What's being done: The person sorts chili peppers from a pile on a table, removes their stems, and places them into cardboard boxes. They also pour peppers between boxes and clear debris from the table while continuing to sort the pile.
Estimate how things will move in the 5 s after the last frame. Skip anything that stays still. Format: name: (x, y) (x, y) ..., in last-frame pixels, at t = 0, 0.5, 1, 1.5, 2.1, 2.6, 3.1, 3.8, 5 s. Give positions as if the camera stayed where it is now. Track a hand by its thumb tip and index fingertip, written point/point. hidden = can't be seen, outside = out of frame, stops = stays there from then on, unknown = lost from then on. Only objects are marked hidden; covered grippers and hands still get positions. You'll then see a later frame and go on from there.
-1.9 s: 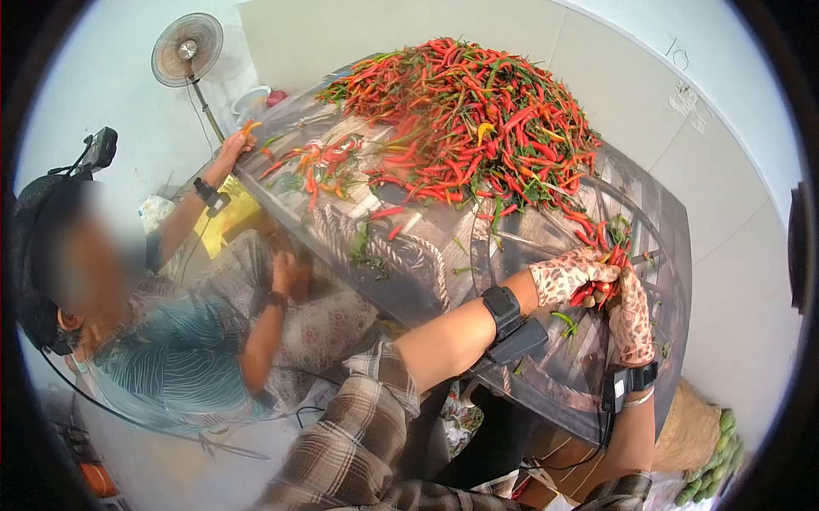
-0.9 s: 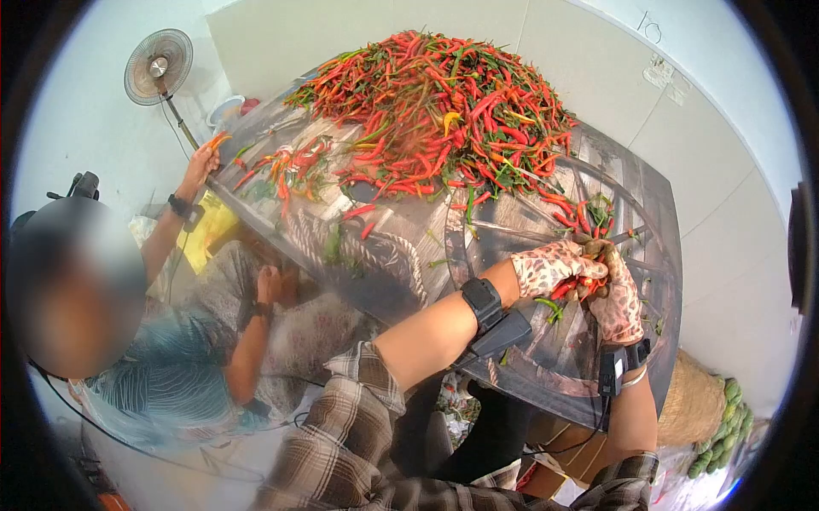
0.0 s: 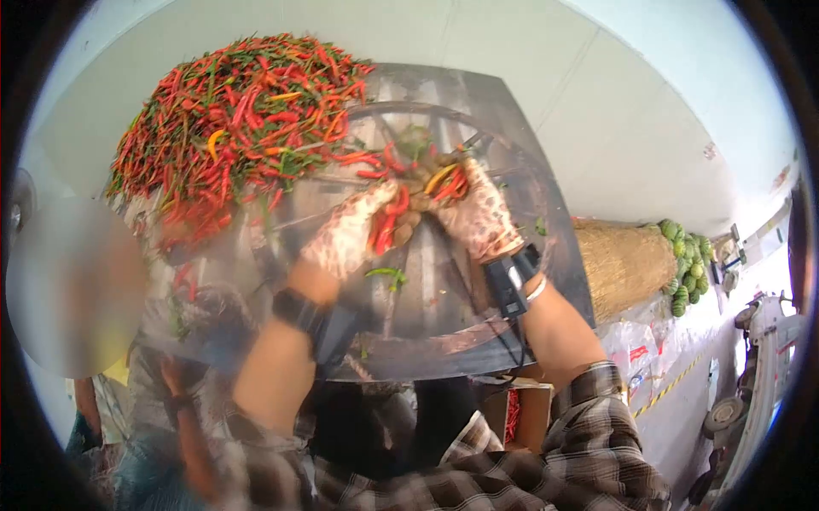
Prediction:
bunch of red and yellow chilies: (448, 183) (452, 182) (450, 180) (444, 195) (441, 195) (404, 202) (401, 200) (408, 194) (628, 338)
bunch of red chilies: (389, 220) (381, 202) (378, 195) (380, 195) (382, 192) hidden hidden hidden hidden
left hand: (392, 184)/(412, 192) (356, 157)/(396, 163) (350, 153)/(389, 152) (358, 158)/(385, 161) (364, 164)/(390, 160) (352, 149)/(400, 155) (375, 164)/(412, 157) (351, 146)/(402, 153) (347, 158)/(379, 157)
right hand: (467, 159)/(434, 155) (470, 155)/(444, 151) (467, 154)/(438, 151) (445, 166)/(418, 169) (442, 163)/(413, 173) (396, 196)/(394, 195) (390, 210)/(389, 190) (399, 201)/(398, 187) (644, 331)/(629, 326)

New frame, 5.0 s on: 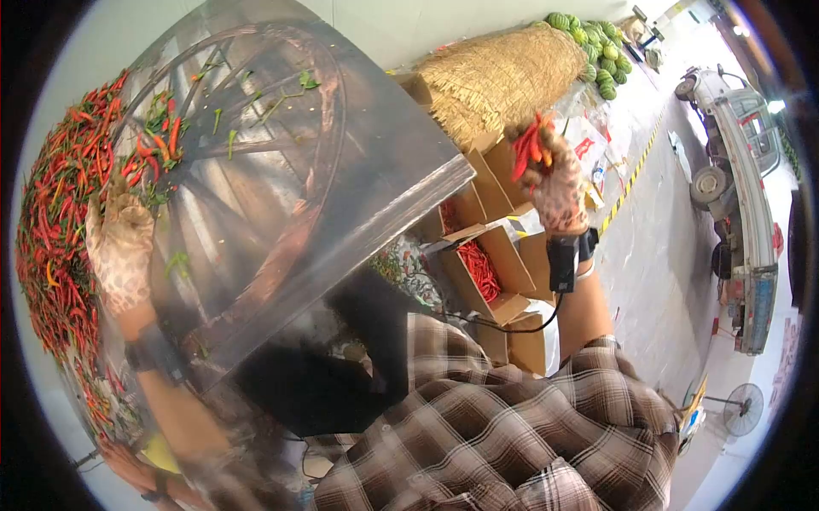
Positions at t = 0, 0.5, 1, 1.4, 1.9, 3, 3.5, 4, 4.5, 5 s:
bunch of red and yellow chilies: (530, 146) (465, 198) hidden hidden hidden hidden hidden hidden hidden hidden
small bunch of red chilies: hidden hidden hidden hidden hidden hidden hidden (114, 172) (105, 196) (110, 208)
left hand: (95, 202)/(117, 172) (93, 203)/(118, 171) (88, 212)/(102, 180) (82, 214)/(97, 178) (72, 224)/(83, 186) (74, 227)/(89, 191) (80, 217)/(92, 194) (100, 196)/(115, 167) (85, 213)/(91, 187) (90, 215)/(94, 196)
right hand: (548, 127)/(522, 129) (476, 185)/(483, 182) (515, 146)/(504, 155) (445, 55)/(438, 47) (110, 171)/(120, 158) (155, 118)/(165, 111) (165, 159)/(173, 136) (123, 179)/(131, 164) (146, 182)/(142, 171) (152, 147)/(159, 134)

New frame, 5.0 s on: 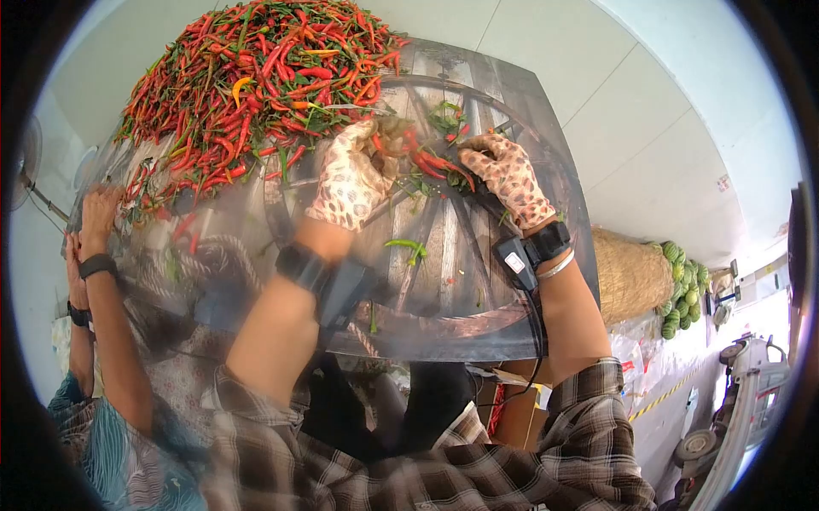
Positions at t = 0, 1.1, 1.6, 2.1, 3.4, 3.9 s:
small bunch of red chilies: (390, 144) (400, 154) (420, 154) (418, 159) (422, 179) (393, 147)
orange chili pepper: hidden (455, 146) (436, 144) (444, 161) (419, 200) (383, 150)
left hand: (366, 123)/(388, 118) (389, 130)/(405, 127) (425, 157)/(425, 142) (409, 134)/(422, 138) (437, 169)/(441, 167) (379, 118)/(395, 121)
right hand: (467, 157)/(466, 150) (464, 157)/(462, 145) (447, 152)/(442, 141) (462, 140)/(443, 141) (457, 146)/(446, 152) (463, 154)/(447, 163)

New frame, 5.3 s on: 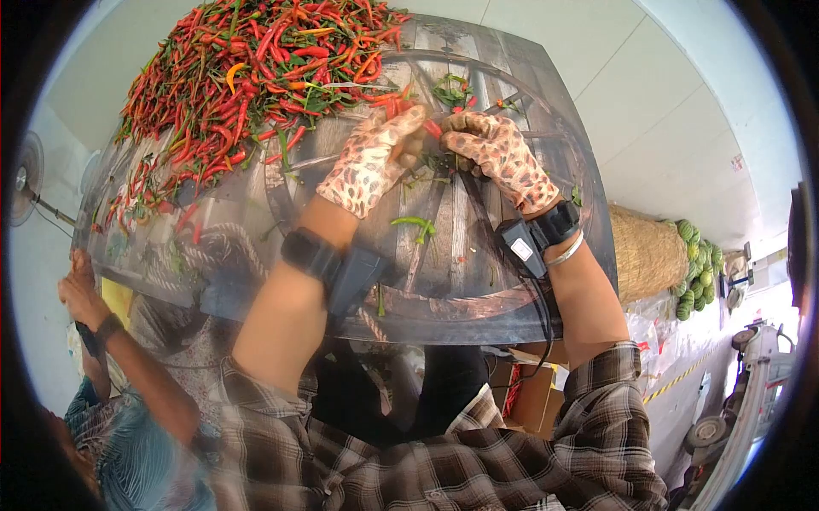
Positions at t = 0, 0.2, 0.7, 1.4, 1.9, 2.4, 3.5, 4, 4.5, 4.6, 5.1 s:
small bunch of red chilies: (401, 118) (402, 118) (399, 110) (395, 104) (420, 128) (428, 138) (436, 150) (391, 114) (388, 111) (389, 112) (394, 121)
left hand: (418, 113)/(421, 109) (419, 114)/(421, 109) (409, 101)/(426, 102) (409, 99)/(425, 103) (433, 131)/(438, 132) (442, 133)/(447, 134) (454, 156)/(456, 162) (369, 90)/(386, 94) (363, 86)/(381, 93) (365, 86)/(383, 94) (360, 120)/(378, 119)
right hand: (450, 139)/(442, 133) (451, 139)/(446, 137) (462, 124)/(443, 117) (456, 136)/(440, 128) (462, 175)/(450, 171) (482, 120)/(463, 108) (481, 118)/(458, 124) (428, 225)/(410, 216) (475, 106)/(468, 92) (473, 109)/(467, 93) (455, 134)/(451, 124)

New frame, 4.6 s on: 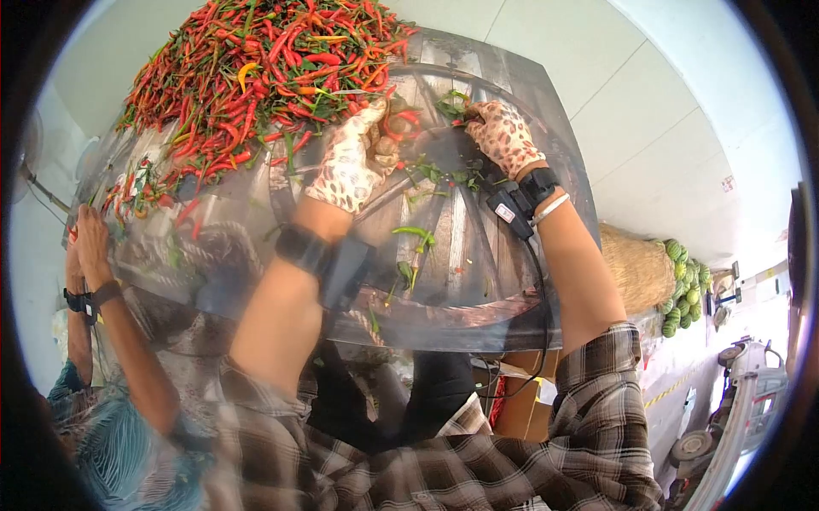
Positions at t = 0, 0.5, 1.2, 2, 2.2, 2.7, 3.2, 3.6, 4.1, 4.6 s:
small bunch of red chilies: (397, 124) (402, 134) (405, 134) (408, 134) (382, 125) (370, 122) (369, 116) (394, 126) (410, 115) (405, 118)
left hand: (375, 97)/(392, 106) (369, 130)/(387, 130) (120, 180)/(120, 182) (402, 109)/(417, 110) (360, 96)/(376, 98) (343, 104)/(362, 106) (348, 101)/(365, 102) (399, 123)/(408, 113) (422, 129)/(418, 120) (420, 121)/(426, 121)
right hand: (474, 126)/(469, 110) (459, 149)/(454, 140) (467, 143)/(452, 128) (500, 114)/(492, 110) (493, 136)/(480, 144) (421, 114)/(421, 99) (417, 125)/(427, 121) (466, 130)/(456, 132) (441, 136)/(436, 133) (433, 150)/(431, 143)

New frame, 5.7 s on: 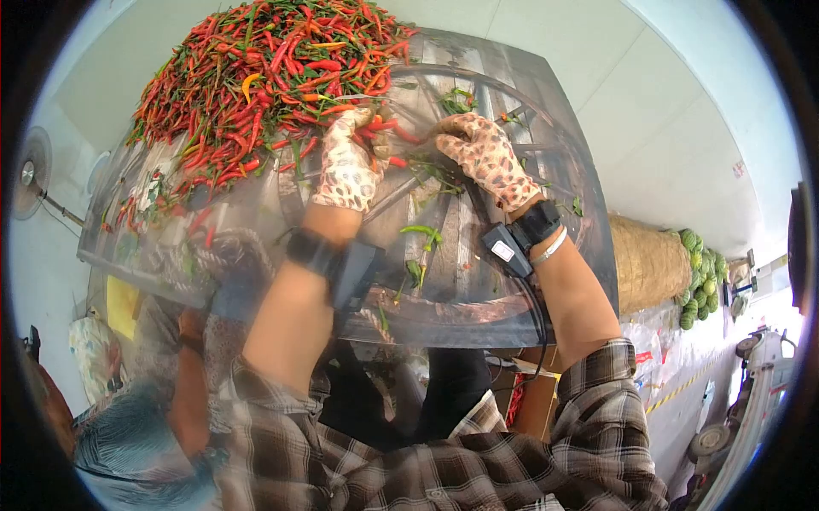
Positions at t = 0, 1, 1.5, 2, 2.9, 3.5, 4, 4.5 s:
small bunch of red chilies: (379, 128) (369, 125) (395, 121) (395, 123) (393, 122) (406, 136) (408, 132) (412, 133)
left hand: (354, 108)/(371, 107) (349, 106)/(363, 106) (422, 125)/(419, 123) (414, 121)/(415, 122) (417, 117)/(413, 118) (435, 153)/(432, 129) (432, 141)/(434, 132) (429, 142)/(434, 139)
right hand: (442, 142)/(440, 134) (404, 165)/(404, 146) (442, 138)/(441, 135) (500, 86)/(494, 79) (464, 120)/(461, 114) (456, 134)/(451, 117) stops

